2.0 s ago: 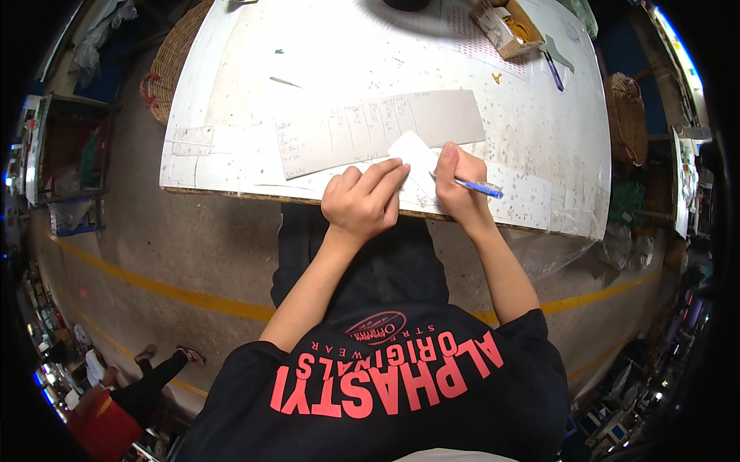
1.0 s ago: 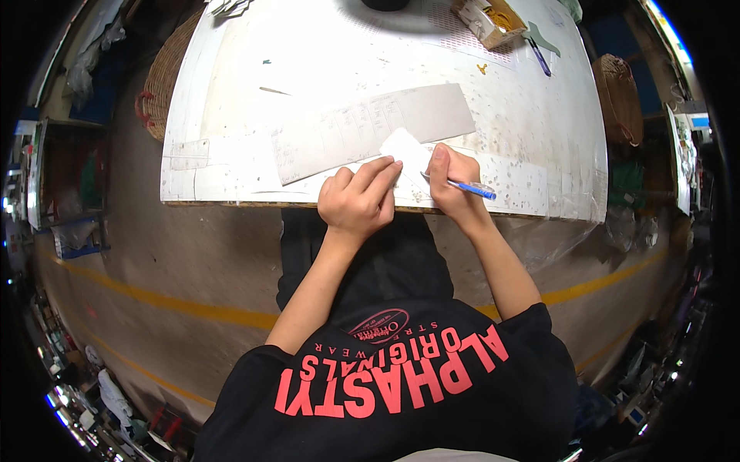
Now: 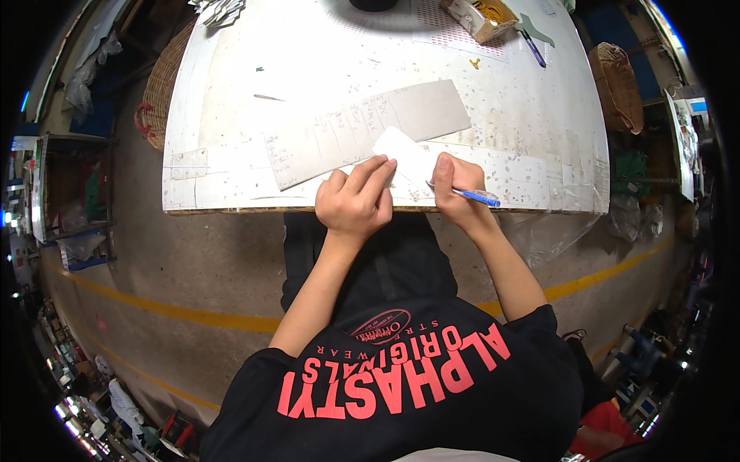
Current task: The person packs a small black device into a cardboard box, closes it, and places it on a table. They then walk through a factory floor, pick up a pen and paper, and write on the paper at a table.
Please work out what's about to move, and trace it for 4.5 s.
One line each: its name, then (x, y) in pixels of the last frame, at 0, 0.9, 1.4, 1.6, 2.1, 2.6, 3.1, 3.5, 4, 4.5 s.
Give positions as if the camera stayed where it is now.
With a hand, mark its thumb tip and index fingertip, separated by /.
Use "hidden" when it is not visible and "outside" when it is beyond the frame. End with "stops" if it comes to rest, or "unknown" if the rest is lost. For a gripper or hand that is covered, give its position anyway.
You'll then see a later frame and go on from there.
blue ballpoint pen: (465, 194) (465, 191) (478, 186) (471, 187) (476, 183) (473, 184) (478, 180) (493, 157) (502, 139) (437, 124)
long grey cardboard strip with notes: (368, 131) (368, 131) (368, 131) (368, 131) (368, 131) (368, 131) (368, 131) (368, 131) (414, 115) (415, 114)
right hand: (439, 157)/(439, 177) (439, 154)/(440, 174) (456, 147)/(451, 175) (446, 151)/(445, 172) (450, 146)/(449, 171) (451, 146)/(450, 167) (454, 145)/(452, 168) (476, 120)/(459, 149) (479, 91)/(469, 118) (414, 92)/(414, 113)

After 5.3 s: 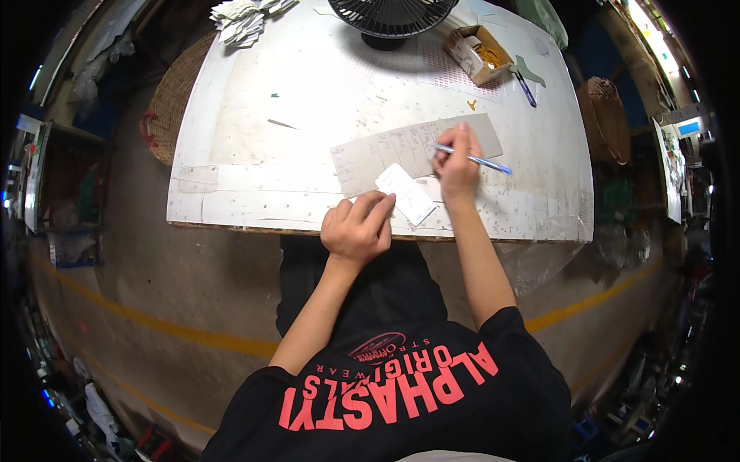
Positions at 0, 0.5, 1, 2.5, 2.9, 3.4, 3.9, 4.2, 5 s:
blue ballpoint pen: (474, 159) (508, 158) (504, 156) hidden hidden hidden hidden (236, 30) hidden
small white paper slip: (406, 194) (406, 194) (406, 194) (384, 175) (260, 173) (230, 182) stops
long grey cardboard strip with notes: (416, 150) (416, 150) (416, 150) (391, 107) (254, 59) (196, 48) (183, 41) (178, 57) outside
left hand: (381, 210)/(390, 197) (381, 212)/(392, 199) (380, 210)/(391, 198) (374, 196)/(365, 167) (268, 193)/(245, 159) (233, 200)/(223, 154) (131, 67)/(139, 63) (142, 64)/(148, 64) outside
right hand: (454, 129)/(443, 141) (514, 141)/(502, 148) (517, 143)/(500, 153) (460, 85)/(460, 83) (318, 20)/(330, 29) (246, 20)/(255, 28) (202, 42)/(214, 45) (224, 38)/(224, 46) unknown

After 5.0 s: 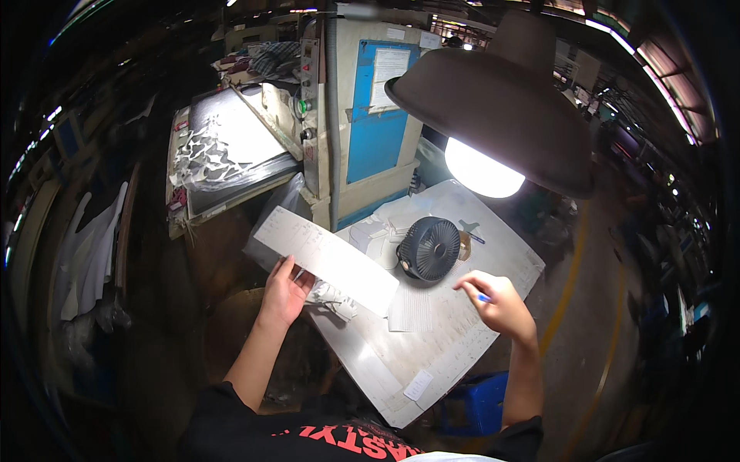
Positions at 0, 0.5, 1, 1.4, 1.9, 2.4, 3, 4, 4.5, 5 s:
blue ballpoint pen: (484, 299) (291, 40) (282, 56) (275, 68) (267, 83) (345, 414) outside hidden hidden hidden
small white paper slip: (419, 385) (419, 385) (419, 385) (419, 385) (419, 385) (419, 385) (425, 363) hidden hidden hidden
long grey cardboard strip with notes: (326, 258) (284, 91) (282, 29) (291, 14) hidden hidden hidden hidden hidden hidden
left hand: (290, 257)/(296, 252) (257, 105)/(260, 99) (279, 39)/(282, 38) (288, 20)/(290, 17) (308, 65)/(317, 58) (392, 350)/(400, 344) (417, 365)/(424, 337) unknown
right hand: (466, 289)/(459, 287) (289, 40)/(294, 27) outside outside (287, 91)/(289, 73) (334, 418)/(339, 417) outside unknown

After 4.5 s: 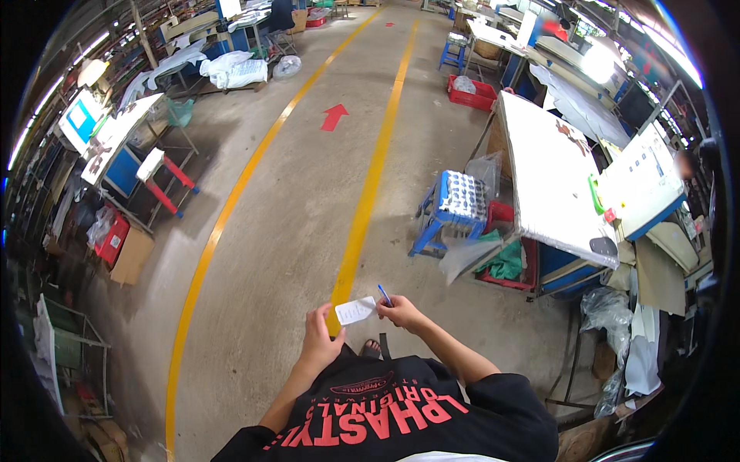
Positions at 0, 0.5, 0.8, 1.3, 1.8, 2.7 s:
blue ballpoint pen: (386, 297) (430, 218) (433, 229) (426, 119) (437, 104) (439, 62)
small white paper slip: (355, 311) (413, 215) (423, 228) (415, 115) (426, 97) (431, 57)
left hand: (340, 327)/(329, 305) (329, 226)/(335, 226) (343, 159)/(345, 160) (333, 142)/(334, 144) (352, 91)/(351, 95) (375, 59)/(374, 63)
right hand: (377, 308)/(376, 311) (424, 222)/(427, 226) (430, 232)/(433, 238) (424, 120)/(425, 124) (433, 105)/(433, 109) (435, 62)/(436, 65)

